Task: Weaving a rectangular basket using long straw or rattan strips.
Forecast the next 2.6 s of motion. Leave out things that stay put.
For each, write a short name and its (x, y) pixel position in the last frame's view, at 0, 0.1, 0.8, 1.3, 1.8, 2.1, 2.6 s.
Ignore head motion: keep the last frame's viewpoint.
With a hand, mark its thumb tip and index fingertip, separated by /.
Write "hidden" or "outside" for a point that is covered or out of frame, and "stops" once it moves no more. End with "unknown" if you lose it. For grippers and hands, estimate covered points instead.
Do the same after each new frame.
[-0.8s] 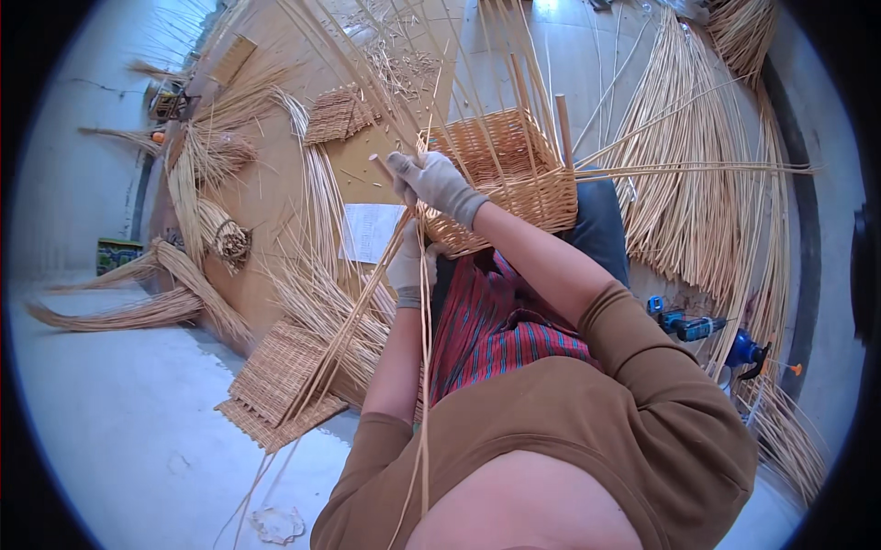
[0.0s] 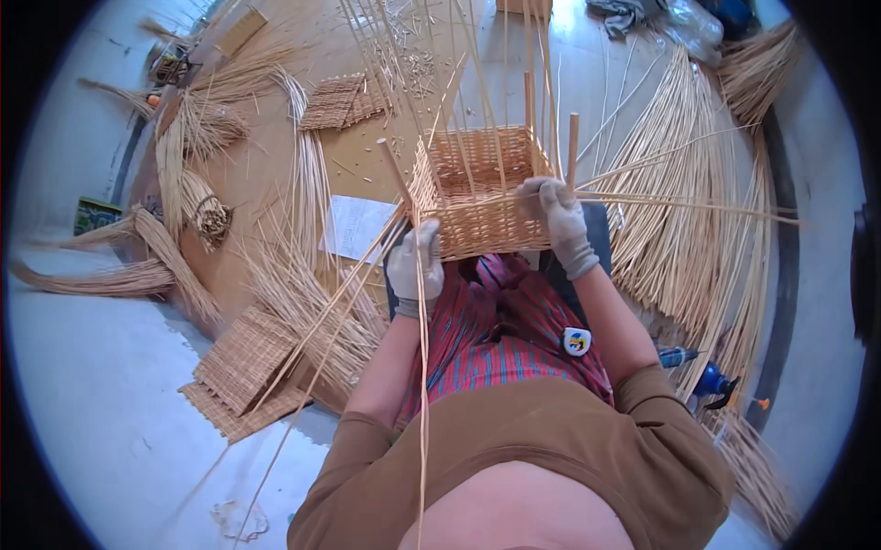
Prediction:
left hand: (441, 235)/(425, 211) (448, 220)/(431, 190) (484, 197)/(465, 174) (520, 182)/(512, 196) (419, 228)/(415, 231) (424, 245)/(416, 228) (449, 217)/(429, 200)
right hand: (546, 183)/(530, 187) (541, 189)/(532, 189) (557, 223)/(545, 210) (562, 166)/(567, 131) (522, 225)/(521, 185) (421, 299)/(405, 282) (513, 185)/(512, 179)

